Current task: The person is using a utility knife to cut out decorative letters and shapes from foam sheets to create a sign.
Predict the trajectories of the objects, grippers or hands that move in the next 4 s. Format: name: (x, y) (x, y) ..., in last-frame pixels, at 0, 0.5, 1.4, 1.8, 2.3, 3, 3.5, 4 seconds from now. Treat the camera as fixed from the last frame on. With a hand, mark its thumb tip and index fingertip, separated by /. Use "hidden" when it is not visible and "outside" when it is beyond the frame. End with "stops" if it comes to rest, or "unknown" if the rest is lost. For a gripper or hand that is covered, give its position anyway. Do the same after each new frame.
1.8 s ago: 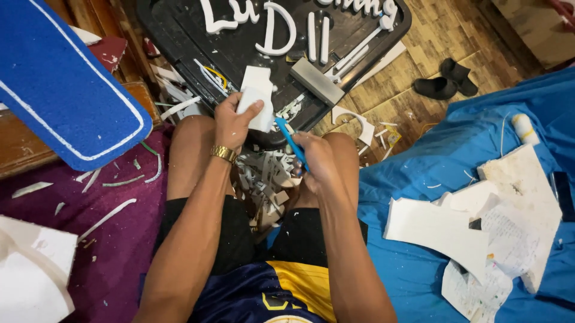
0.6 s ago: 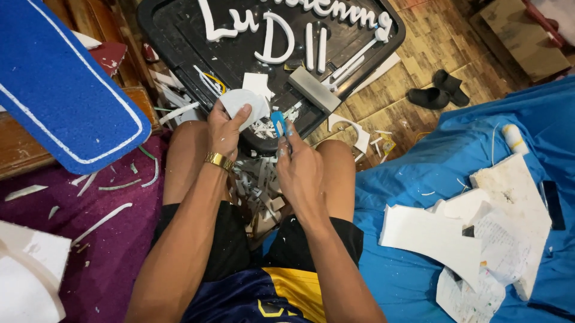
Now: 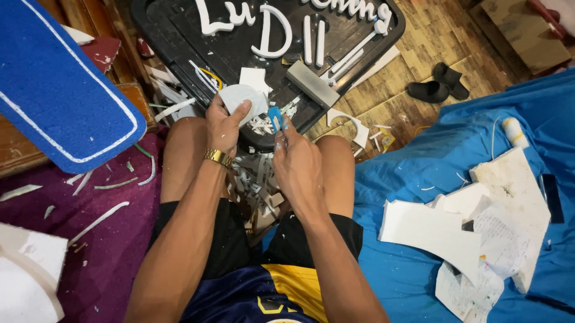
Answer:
blue utility knife: (277, 122) (275, 120) (280, 123) (288, 125) (278, 130) (275, 129) (274, 129) (271, 124)
right hand: (282, 141)/(282, 118) (279, 134)/(280, 117) (286, 122)/(289, 118) (294, 119)/(298, 116) (284, 149)/(280, 123) (279, 145)/(277, 122) (279, 147)/(278, 121) (276, 137)/(273, 117)

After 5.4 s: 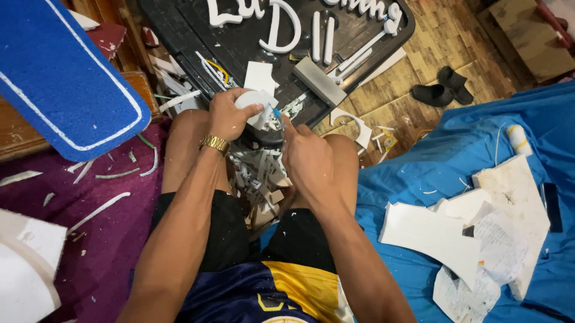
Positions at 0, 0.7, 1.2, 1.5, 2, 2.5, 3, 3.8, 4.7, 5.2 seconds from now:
blue utility knife: (278, 118) (277, 122) (279, 135) (285, 119) (279, 120) (276, 119) (284, 109) (274, 117) (271, 120) (274, 116)
left hand: (262, 107)/(253, 95) (261, 106)/(252, 96) (254, 101)/(244, 95) (255, 98)/(247, 93) (255, 100)/(247, 93) (257, 101)/(248, 95) (242, 89)/(244, 92) (256, 108)/(252, 98) stops
right hand: (290, 141)/(282, 116) (284, 142)/(281, 118) (285, 153)/(281, 131) (290, 137)/(289, 113) (287, 139)/(281, 116) (283, 138)/(280, 115) (290, 127)/(286, 109) (285, 135)/(280, 117) (277, 139)/(277, 118) (284, 135)/(278, 114)

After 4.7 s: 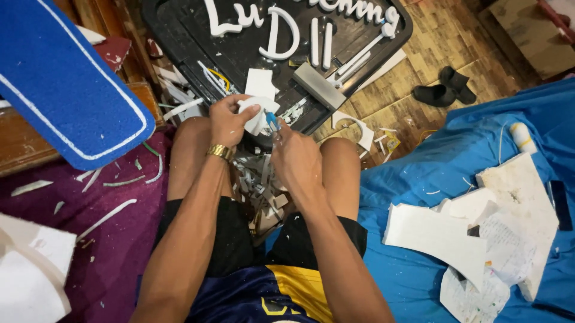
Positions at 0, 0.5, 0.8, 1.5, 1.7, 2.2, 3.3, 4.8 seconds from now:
blue utility knife: (273, 125) (276, 121) (276, 122) (277, 121) (275, 122) (275, 129) (285, 128) (273, 127)
rounded white foam piece: (257, 112) (261, 109) (262, 109) (260, 102) (260, 103) (260, 99) (247, 106) (248, 103)

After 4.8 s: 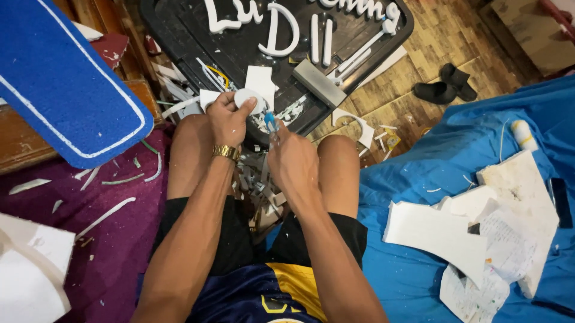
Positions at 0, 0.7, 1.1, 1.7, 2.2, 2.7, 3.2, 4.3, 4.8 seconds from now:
blue utility knife: (271, 125) (272, 126) (271, 124) (267, 120) (302, 127) (308, 103) (300, 135) (328, 147) (323, 130)
rounded white foam piece: (246, 100) (246, 100) (246, 98) (245, 100) (241, 88) (280, 107) (275, 111) (266, 130) (265, 109)
left hand: (254, 100)/(243, 97) (252, 97)/(240, 93) (251, 96)/(239, 93) (249, 95)/(238, 94) (234, 90)/(231, 89) (277, 119)/(269, 116) (273, 109)/(271, 102) (267, 126)/(275, 122) (263, 109)/(259, 102)
right hand: (275, 142)/(278, 120) (277, 140)/(278, 124) (275, 137)/(279, 124) (269, 131)/(271, 123) (296, 141)/(300, 135) (290, 116)/(302, 114) (299, 150)/(303, 142) (334, 160)/(328, 153) (326, 146)/(331, 128)

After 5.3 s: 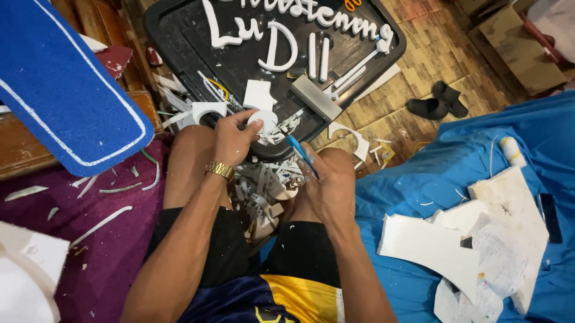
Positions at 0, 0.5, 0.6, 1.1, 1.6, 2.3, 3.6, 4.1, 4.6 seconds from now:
blue utility knife: (301, 154) (294, 147) (293, 147) (292, 146) (286, 139) (282, 138) (287, 142) (296, 148) (292, 146)
right hand: (299, 166)/(299, 148) (296, 163)/(294, 142) (296, 162)/(294, 142) (295, 161)/(294, 143) (296, 155)/(291, 138) (287, 156)/(286, 141) (293, 155)/(292, 151) (306, 163)/(302, 143) (303, 164)/(295, 142)

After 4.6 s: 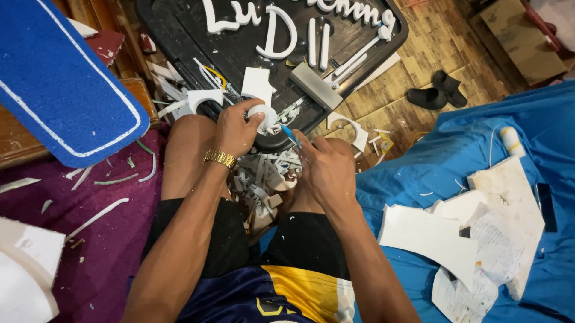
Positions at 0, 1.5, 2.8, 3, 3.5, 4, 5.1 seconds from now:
blue utility knife: (291, 137) (283, 132) (285, 127) (284, 126) (282, 129) stops
right hand: (303, 155)/(294, 133) (292, 149)/(290, 133) (291, 148)/(291, 134) (297, 146)/(292, 128) (292, 150)/(291, 132) (292, 151)/(293, 130) (284, 146)/(286, 139)

